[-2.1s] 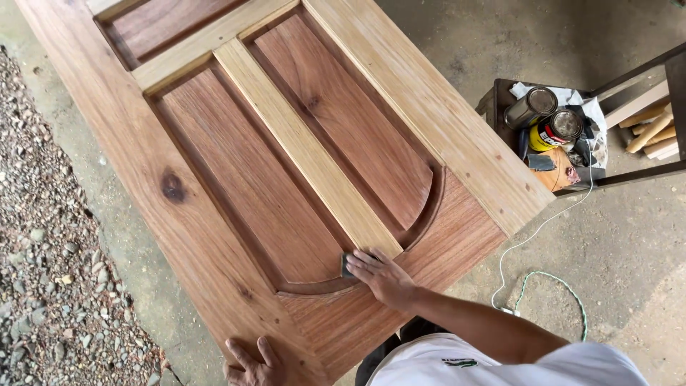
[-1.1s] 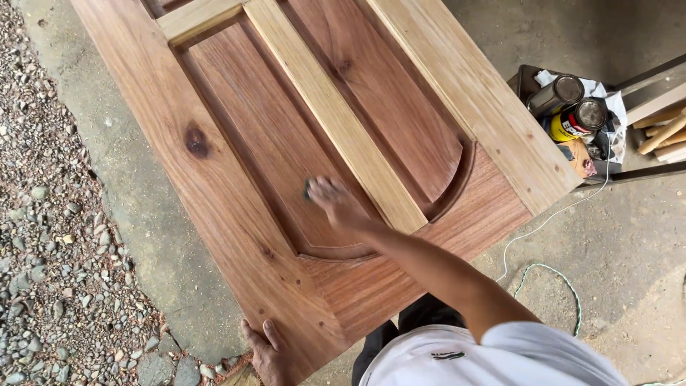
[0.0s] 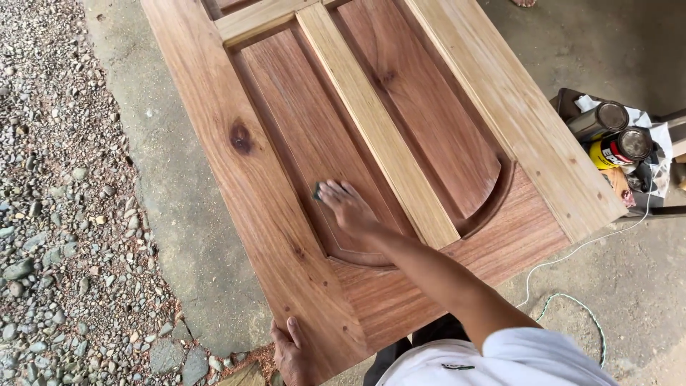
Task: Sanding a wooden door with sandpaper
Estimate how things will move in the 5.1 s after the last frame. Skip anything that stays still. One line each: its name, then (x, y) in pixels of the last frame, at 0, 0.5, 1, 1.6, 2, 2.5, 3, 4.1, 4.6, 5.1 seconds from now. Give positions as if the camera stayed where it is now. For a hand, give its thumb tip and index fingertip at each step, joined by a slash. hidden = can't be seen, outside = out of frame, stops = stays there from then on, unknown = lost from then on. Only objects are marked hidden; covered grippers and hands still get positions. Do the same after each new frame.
small dark folded sandpaper: (318, 192) (336, 233) (329, 221) (327, 217) (300, 163) (316, 235) (313, 251) (270, 220) (276, 240) (286, 256)
right hand: (341, 206)/(320, 191) (362, 242)/(336, 232) (353, 231)/(328, 218) (353, 228)/(327, 213) (324, 176)/(302, 163) (345, 239)/(317, 232) (338, 257)/(310, 249) (291, 239)/(270, 223) (296, 259)/(276, 241) (308, 273)/(283, 255)

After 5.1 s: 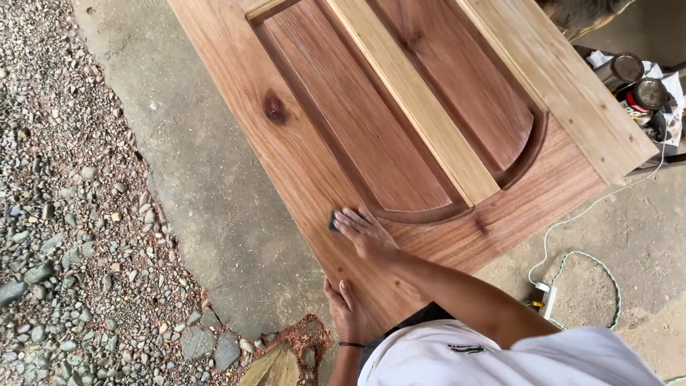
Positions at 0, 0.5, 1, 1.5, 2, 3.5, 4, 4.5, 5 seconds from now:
small dark folded sandpaper: (336, 221) (358, 242) (298, 187) (284, 199) (306, 219) (257, 150) (223, 96) outside (289, 157)
left hand: (343, 283)/(327, 273) (340, 279)/(326, 270) (331, 287)/(330, 273) (330, 287)/(327, 277) (282, 279)/(286, 271) unknown
right hand: (358, 236)/(333, 219) (372, 252)/(355, 242) (308, 188)/(305, 184) (303, 213)/(283, 199) (311, 236)/(306, 220) (258, 162)/(254, 146) (240, 115)/(219, 89) (168, 8)/outside (273, 161)/(287, 156)

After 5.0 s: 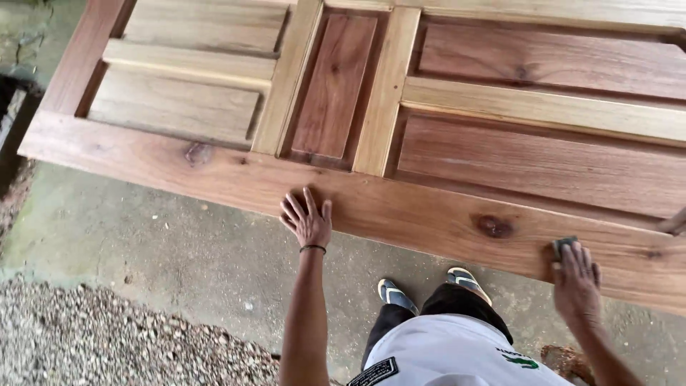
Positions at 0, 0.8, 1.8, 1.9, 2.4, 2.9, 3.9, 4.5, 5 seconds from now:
small dark folded sandpaper: (564, 247) (555, 227) (548, 198) (447, 190) (559, 207) (254, 145) hidden (328, 172) (161, 133)
left hand: (327, 201)/(305, 190) (321, 199)/(304, 187) (368, 169)/(335, 161) (368, 169)/(335, 162) (279, 165)/(257, 151) (218, 153)/(198, 137) (172, 150)/(146, 143) (163, 146)/(158, 128) (114, 132)/(104, 121)
right hand: (548, 262)/(559, 247) (545, 242)/(551, 224) (521, 218)/(524, 199) (452, 213)/(449, 194) (542, 222)/(552, 207) (265, 167)/(260, 148) (458, 231)/(473, 232) (319, 184)/(331, 175) (164, 152)/(158, 135)

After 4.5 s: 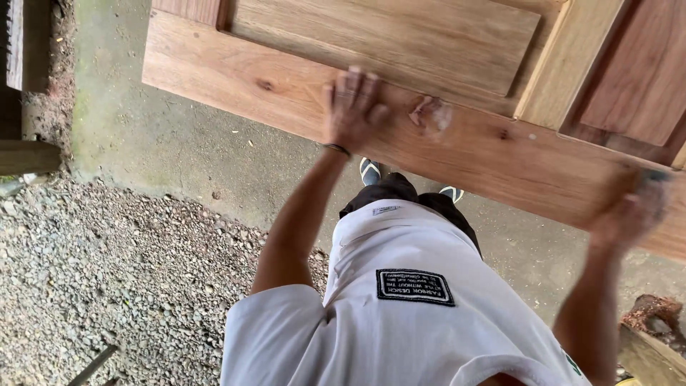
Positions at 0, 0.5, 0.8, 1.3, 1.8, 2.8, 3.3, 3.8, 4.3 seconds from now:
small dark folded sandpaper: (653, 178) (376, 83) (604, 166) (387, 115) (631, 174) (392, 113) (357, 111) (143, 57) (290, 93)
left hand: (383, 106)/(374, 76) (308, 77)/(282, 54) (278, 59)/(248, 40) (278, 58)/(249, 44) (445, 152)/(433, 116) (317, 113)/(318, 82) (147, 40)/(151, 41) (110, 35)/(146, 36) (101, 32)/(142, 32)
right hand: (637, 194)/(648, 179) (376, 113)/(374, 88) (554, 168)/(568, 156) (398, 136)/(391, 115) (610, 191)/(614, 187) (372, 143)/(386, 117) (354, 133)/(355, 119) (158, 75)/(142, 59) (296, 116)/(289, 99)

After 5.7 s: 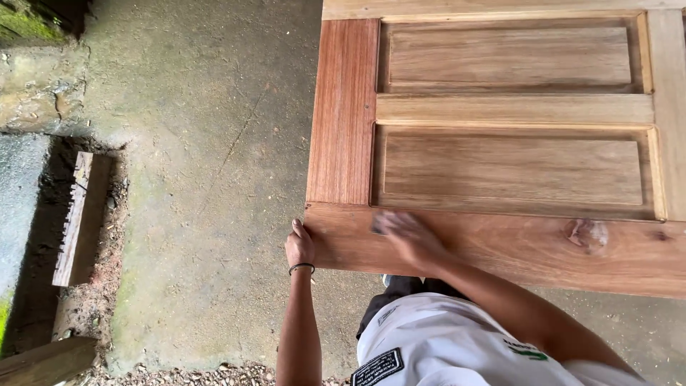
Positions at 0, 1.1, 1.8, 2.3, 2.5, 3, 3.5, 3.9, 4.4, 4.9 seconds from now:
small dark folded sandpaper: (378, 225) (488, 221) (599, 215) (593, 206) (624, 212) (663, 206) (650, 213) (679, 206) (665, 204) (659, 205)
left hand: (294, 221)/(305, 233) (300, 210)/(303, 223) (328, 208)/(300, 209) (412, 196)/(382, 187) (413, 194)/(382, 186) (419, 193)/(394, 182) (421, 193)/(397, 182) stops
right hand: (390, 235)/(380, 225) (493, 240)/(490, 223) (591, 233)/(600, 220) (597, 206)/(590, 219) (620, 233)/(624, 215) (671, 224)/(662, 211) (658, 232)/(655, 215) (683, 221)/(674, 210) (670, 217)/(660, 206) (659, 214)/(668, 213)

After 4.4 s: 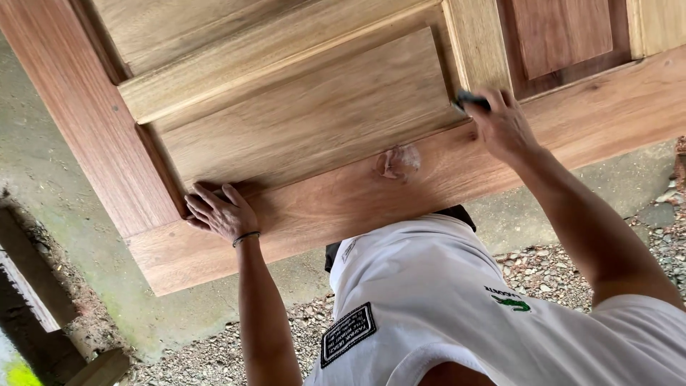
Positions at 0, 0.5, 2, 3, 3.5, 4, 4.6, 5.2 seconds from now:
small dark folded sandpaper: (467, 101) (465, 102) (463, 94) (412, 1) (295, 50) (161, 98) (132, 108) (326, 1)
left hand: (226, 187)/(196, 187) (225, 186)/(196, 185) (225, 185)/(192, 184) (221, 183)/(189, 182) (224, 183)/(188, 184) (216, 188)/(185, 185) (162, 194)/(124, 198) (131, 176)/(90, 181)
right hand: (475, 114)/(462, 105) (467, 112)/(472, 109) (463, 98)/(467, 105) (431, 0)/(411, 1) (292, 50)/(290, 52) (167, 106)/(151, 107) (141, 113)/(127, 112) (325, 2)/outside

